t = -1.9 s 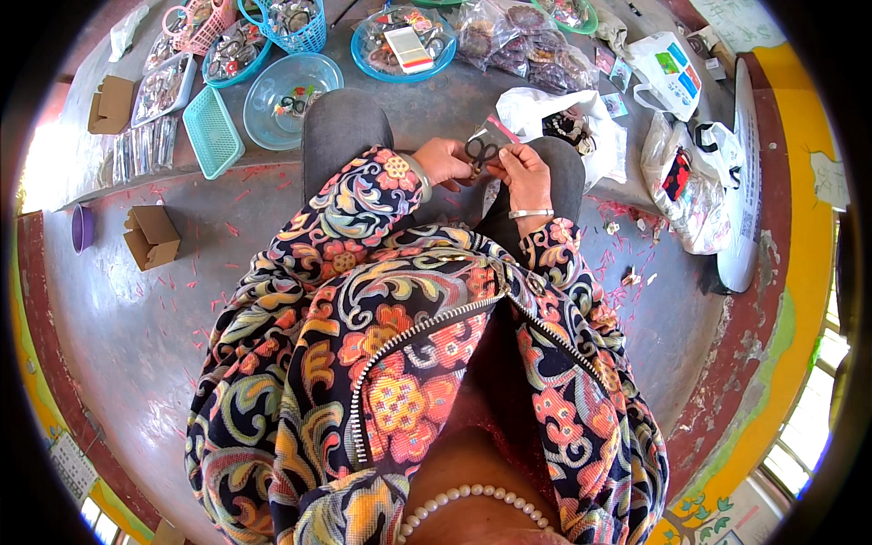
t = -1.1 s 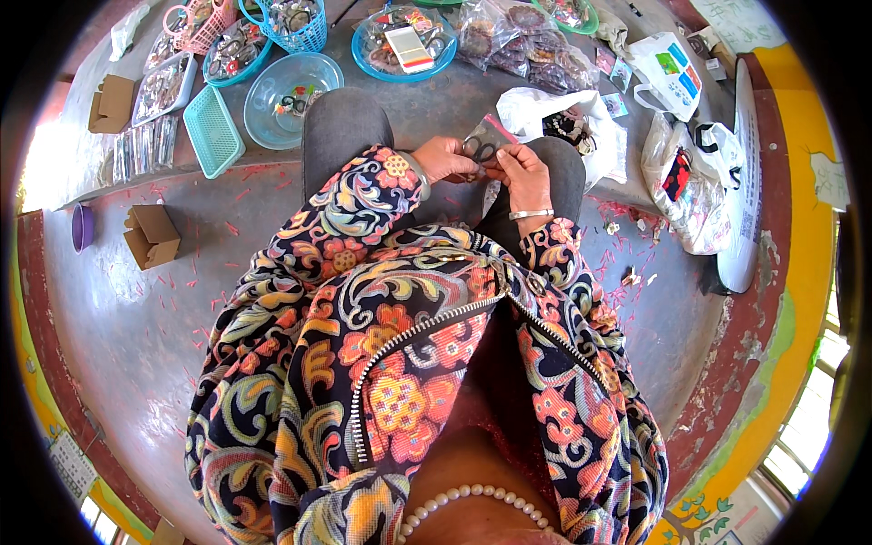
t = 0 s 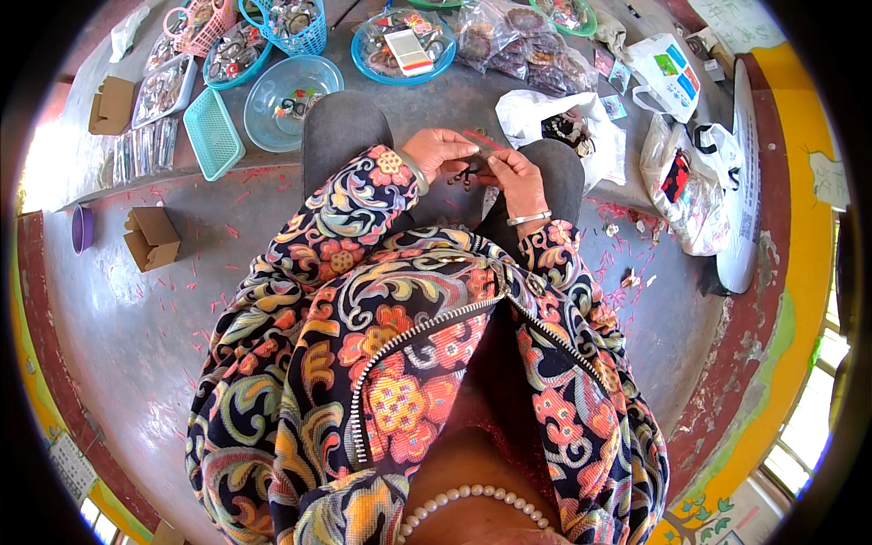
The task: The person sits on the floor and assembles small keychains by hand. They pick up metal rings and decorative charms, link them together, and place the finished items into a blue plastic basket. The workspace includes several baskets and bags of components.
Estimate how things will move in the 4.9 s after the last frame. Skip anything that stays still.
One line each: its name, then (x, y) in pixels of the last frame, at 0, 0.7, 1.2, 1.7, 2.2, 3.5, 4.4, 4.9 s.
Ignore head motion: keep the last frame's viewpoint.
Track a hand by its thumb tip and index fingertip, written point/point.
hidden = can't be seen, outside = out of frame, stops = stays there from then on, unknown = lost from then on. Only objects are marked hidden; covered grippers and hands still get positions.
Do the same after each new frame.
left hand: (469, 147)/(474, 148) (460, 135)/(471, 140) (468, 158)/(476, 149) (466, 168)/(470, 165) (464, 171)/(471, 165) (467, 169)/(474, 162) (464, 170)/(471, 164) (470, 158)/(478, 158)
right hand: (492, 160)/(487, 158) (498, 153)/(494, 152) (482, 159)/(483, 150) (479, 163)/(481, 162) (480, 166)/(481, 163) (483, 164)/(486, 162) (481, 163)/(485, 163) (519, 161)/(517, 163)

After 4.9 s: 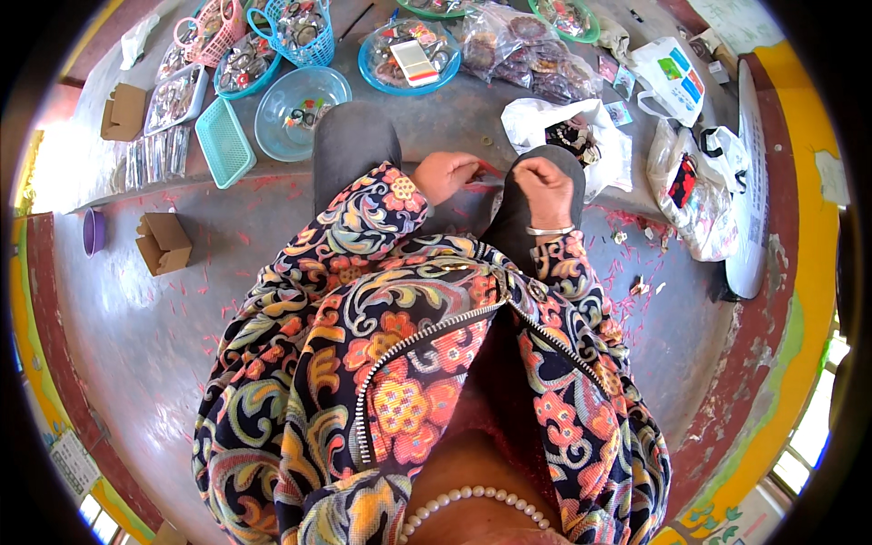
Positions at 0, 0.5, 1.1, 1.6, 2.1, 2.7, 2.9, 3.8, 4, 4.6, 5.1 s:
thin red peel-off strip: hidden hidden hidden hidden hidden (495, 171) (524, 172) hidden hidden hidden hidden
left hand: (474, 167)/(482, 167) (473, 165)/(482, 167) (475, 185)/(483, 178) (478, 176)/(485, 168) (474, 183)/(482, 174) (480, 177)/(486, 170) (476, 163)/(488, 166) (469, 161)/(478, 165) (469, 158)/(478, 162) (474, 156)/(483, 162) (474, 149)/(484, 155)
right hand: (522, 170)/(520, 172) (512, 183)/(512, 176) (492, 175)/(494, 174) (495, 173)/(495, 169) (487, 178)/(491, 179) (508, 172)/(509, 171) (546, 168)/(545, 167) (621, 257)/(609, 251) (631, 242)/(617, 232) (602, 292)/(598, 290) (622, 214)/(615, 212)

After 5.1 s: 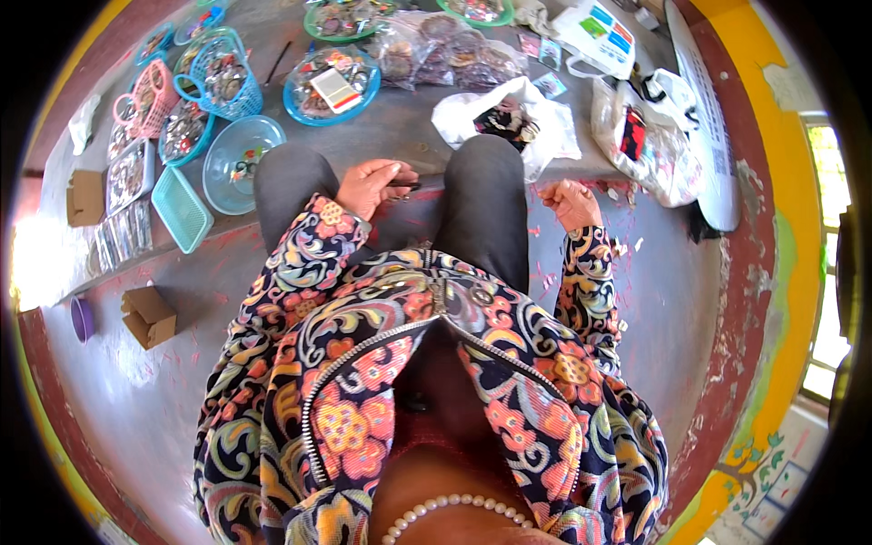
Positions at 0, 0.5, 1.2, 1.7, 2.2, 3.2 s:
right hand: (559, 187)/(552, 187) (414, 169)/(413, 167) (423, 170)/(419, 164) (431, 169)/(421, 166) (431, 173)/(419, 169) (422, 172)/(420, 175)

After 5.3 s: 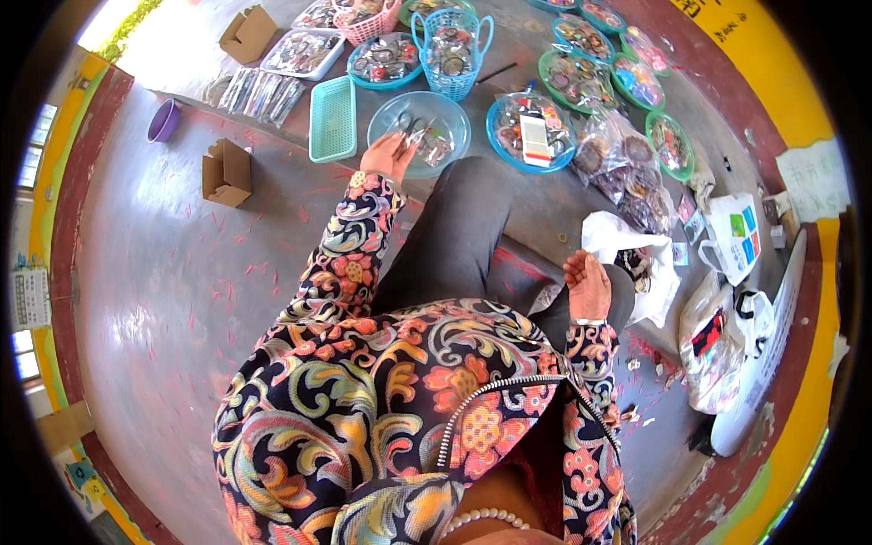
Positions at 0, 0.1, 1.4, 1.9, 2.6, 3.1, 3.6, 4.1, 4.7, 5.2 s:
clear packet of dark rings with charms: (409, 129) (404, 131) (424, 149) stops
white stack of bags with red edge: (535, 139) (535, 139) (539, 134) (524, 132) (553, 132) (553, 265) (545, 264) (544, 258) (544, 260) (554, 270)
left hand: (395, 133)/(401, 129) (387, 144)/(391, 141) (548, 157)/(547, 161) (520, 157)/(514, 147) (559, 150)/(551, 153) (533, 267)/(534, 262) (540, 259)/(543, 257) (541, 255)/(542, 250) (541, 256)/(540, 251) (535, 286)/(557, 262)
right hand: (591, 257)/(580, 253) (589, 254)/(577, 251) (573, 256)/(561, 255) (557, 261)/(543, 263) (569, 264)/(557, 262) (578, 254)/(573, 249) (570, 250)/(569, 248) (568, 252)/(566, 254) (565, 260)/(573, 256) (576, 258)/(582, 258)

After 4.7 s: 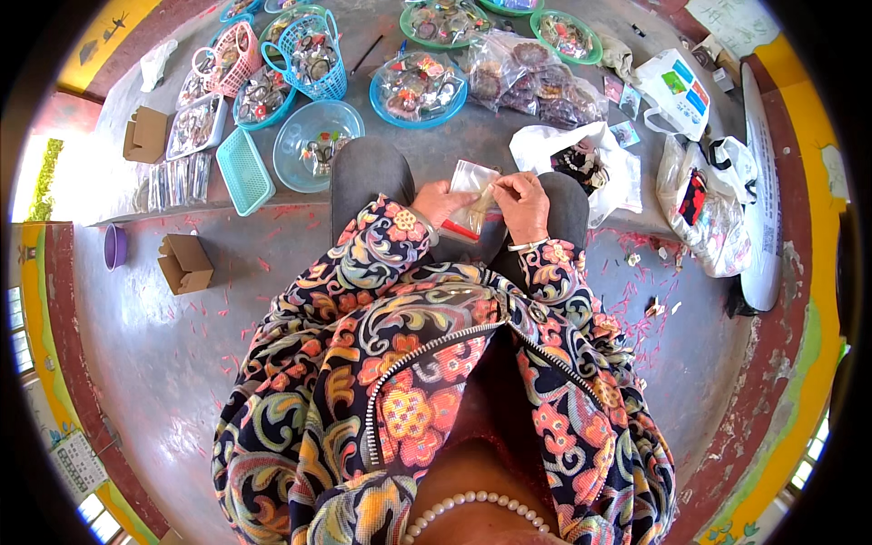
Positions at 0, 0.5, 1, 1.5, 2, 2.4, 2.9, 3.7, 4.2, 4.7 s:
white stack of bags with red edge: (470, 199) (480, 204) (481, 209) (445, 176) (395, 106) (409, 91) stops
single empty clear plastic bag: hidden hidden (506, 195) (496, 195) (459, 206) (484, 183) (473, 204) (474, 192) stops
left hand: (472, 197)/(471, 193) (477, 227)/(490, 196) (478, 237)/(494, 201) (446, 191)/(444, 182) (429, 110)/(426, 105) (441, 115)/(440, 104) (461, 200)/(475, 189) (467, 198)/(466, 196) stops
right hand: (494, 190)/(500, 183) (503, 184)/(509, 180) (517, 174)/(517, 176) (536, 174)/(534, 176) (512, 184)/(512, 185) (518, 179)/(512, 184) (501, 186)/(495, 192) (486, 203)/(485, 205) (487, 201)/(491, 202) (482, 205)/(496, 208)

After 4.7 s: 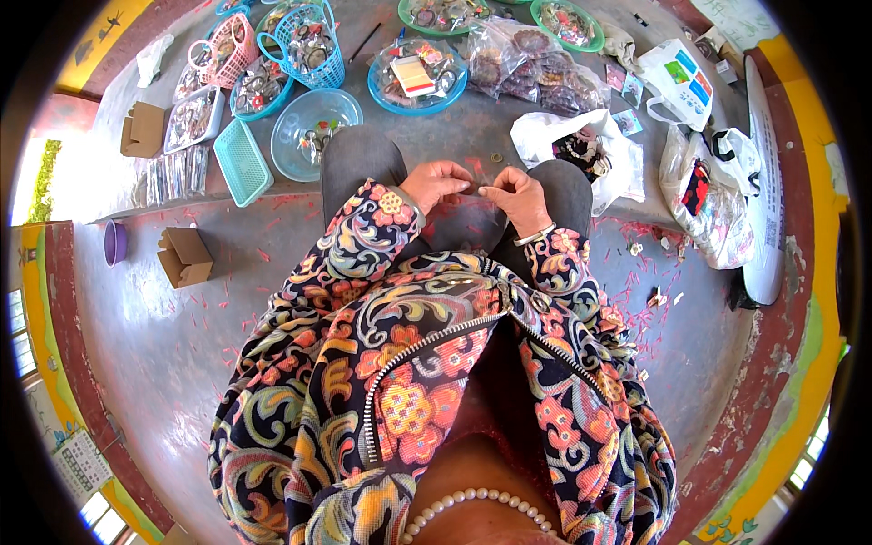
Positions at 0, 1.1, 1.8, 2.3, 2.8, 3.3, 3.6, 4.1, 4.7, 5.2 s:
single empty clear plastic bag: (474, 180) (466, 191) (484, 178) (472, 170) (465, 197) (485, 196) (485, 178) (491, 183) (483, 192) (482, 188)
left hand: (462, 184)/(469, 179) (467, 189)/(472, 187) (468, 185)/(472, 184) (454, 175)/(451, 176) (464, 200)/(462, 195) (478, 196)/(476, 188) (464, 169)/(464, 159) (473, 181)/(482, 179) (476, 184)/(486, 173) (473, 176)/(483, 166)
right hand: (483, 192)/(497, 194) (481, 205)/(483, 197) (507, 170)/(495, 175) (502, 178)/(497, 163) (476, 211)/(475, 205) (485, 206)/(487, 203) (509, 173)/(500, 171) (495, 190)/(483, 185) (494, 190)/(480, 183) (497, 185)/(481, 178)

